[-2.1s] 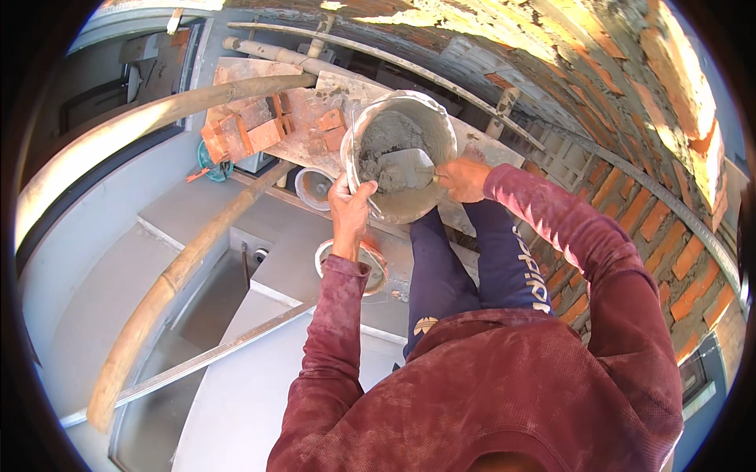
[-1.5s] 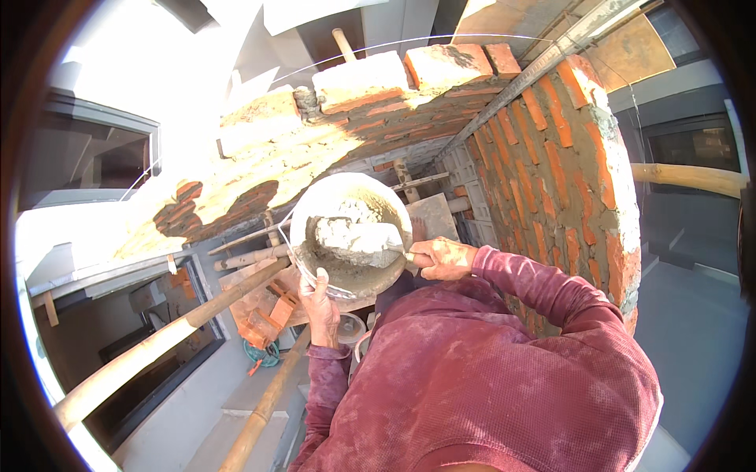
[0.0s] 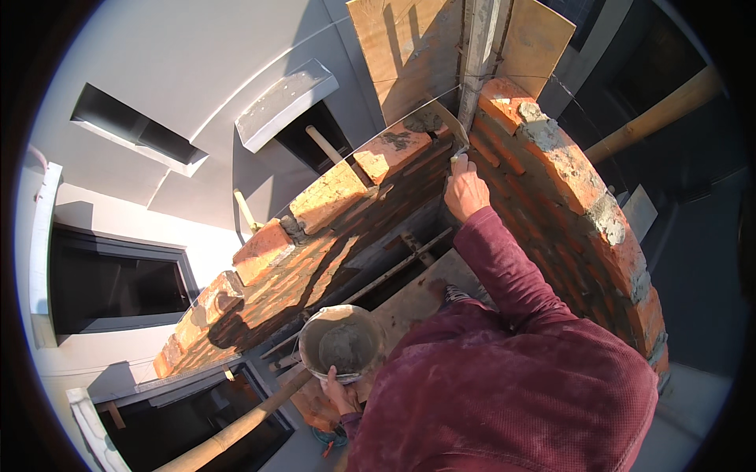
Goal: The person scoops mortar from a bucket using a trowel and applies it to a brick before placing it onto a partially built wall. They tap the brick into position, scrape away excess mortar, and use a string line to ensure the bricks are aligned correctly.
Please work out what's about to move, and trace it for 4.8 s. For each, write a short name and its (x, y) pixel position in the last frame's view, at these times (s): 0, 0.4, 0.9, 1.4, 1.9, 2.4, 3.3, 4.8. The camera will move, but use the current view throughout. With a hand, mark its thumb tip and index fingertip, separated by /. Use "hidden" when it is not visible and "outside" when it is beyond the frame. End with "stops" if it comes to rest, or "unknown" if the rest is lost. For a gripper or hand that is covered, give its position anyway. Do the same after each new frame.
white mortar bucket: (340, 343) (343, 344) (338, 348) (342, 358) (341, 361) (356, 340) (360, 301) (360, 327)
steel trowel with wooden handle: (452, 127) (451, 132) (442, 132) (440, 132) (452, 142) (437, 156) (382, 279) (395, 144)
left hand: (335, 367)/(327, 362) (336, 370)/(327, 363) (331, 374)/(323, 365) (334, 383)/(325, 373) (336, 386)/(328, 378) (337, 358)/(336, 359) (332, 305)/(326, 318) (333, 344)/(338, 358)
right hand: (450, 177)/(459, 166) (456, 177)/(464, 166) (447, 175)/(454, 165) (447, 172)/(454, 160) (492, 168)/(493, 158) (486, 182)/(487, 174) (418, 288)/(413, 284) (437, 160)/(422, 140)

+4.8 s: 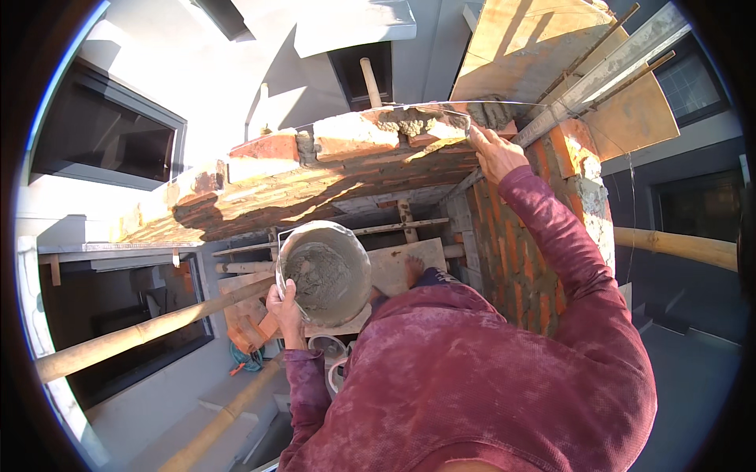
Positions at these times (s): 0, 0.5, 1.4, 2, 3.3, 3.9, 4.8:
white mortar bucket: (324, 275) (281, 298) (268, 287) (271, 285) (274, 279) (301, 260) (317, 258)
steel trowel with wooden handle: (449, 118) (418, 140) (400, 132) (408, 133) (409, 153) (300, 221) (342, 277)
left hand: (290, 281)/(288, 297) (251, 306)/(253, 311) (248, 299)/(246, 295) (251, 300)/(248, 294) (251, 287)/(250, 289) (257, 253)/(258, 259) (274, 259)/(267, 265)
right hand: (479, 155)/(477, 129) (403, 195)/(415, 175) (382, 190)/(399, 170) (385, 182)/(403, 167) (414, 193)/(411, 200) (354, 250)/(333, 225) (382, 304)/(370, 288)

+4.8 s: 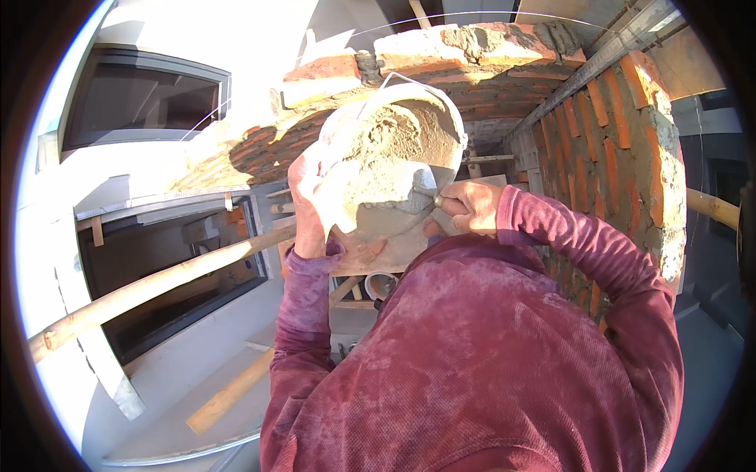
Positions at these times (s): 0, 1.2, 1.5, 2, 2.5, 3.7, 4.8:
white mortar bucket: (390, 162) (411, 176) (405, 182) (400, 191) (393, 187) (377, 180) (414, 152)
steel trowel with wooden handle: (413, 191) (558, 40) (579, 56) (547, 79) (555, 88) (416, 135) (457, 153)
left hand: (340, 163)/(331, 169) (370, 188)/(367, 189) (366, 196)/(364, 195) (357, 199)/(357, 198) (353, 195)/(352, 194) (363, 140)/(348, 151) (363, 133)/(366, 149)
right hand: (457, 222)/(442, 205) (597, 82)/(584, 57) (594, 107)/(596, 82) (558, 119)/(561, 116) (561, 126)/(562, 129) (449, 188)/(450, 174) (470, 223)/(471, 215)

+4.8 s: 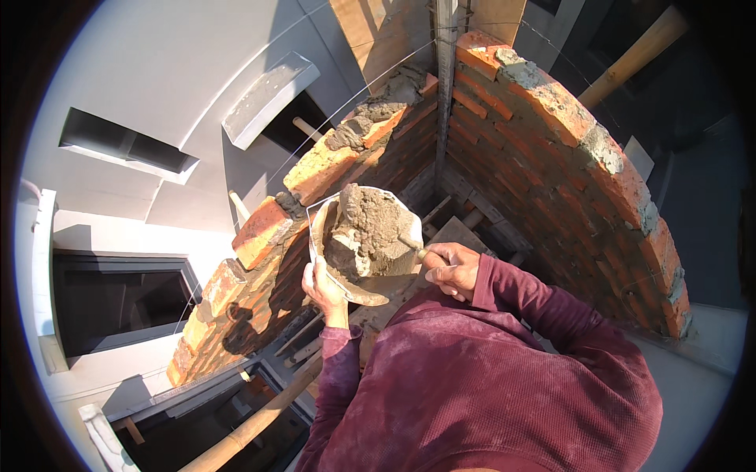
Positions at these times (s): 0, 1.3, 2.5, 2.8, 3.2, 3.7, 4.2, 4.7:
white mortar bucket: (361, 250) (349, 284) (344, 305) (338, 304) (352, 304) (352, 320) (346, 324) (339, 342)
steel trowel with wooden handle: (387, 230) (432, 94) (443, 103) (436, 112) (420, 98) (410, 119) (381, 141) (383, 144)
left hand: (315, 259)/(325, 270) (311, 297)/(318, 302) (311, 320)/(320, 330) (302, 320)/(313, 327) (319, 319)/(328, 327) (320, 337)/(329, 343) (313, 340)/(322, 349) (307, 361)/(314, 364)
right hand: (432, 274)/(429, 268) (444, 116)/(450, 128) (460, 128)/(464, 135) (451, 138)/(445, 149) (442, 96)/(444, 112) (440, 124)/(436, 140) (409, 155)/(407, 168) (396, 174)/(390, 187)

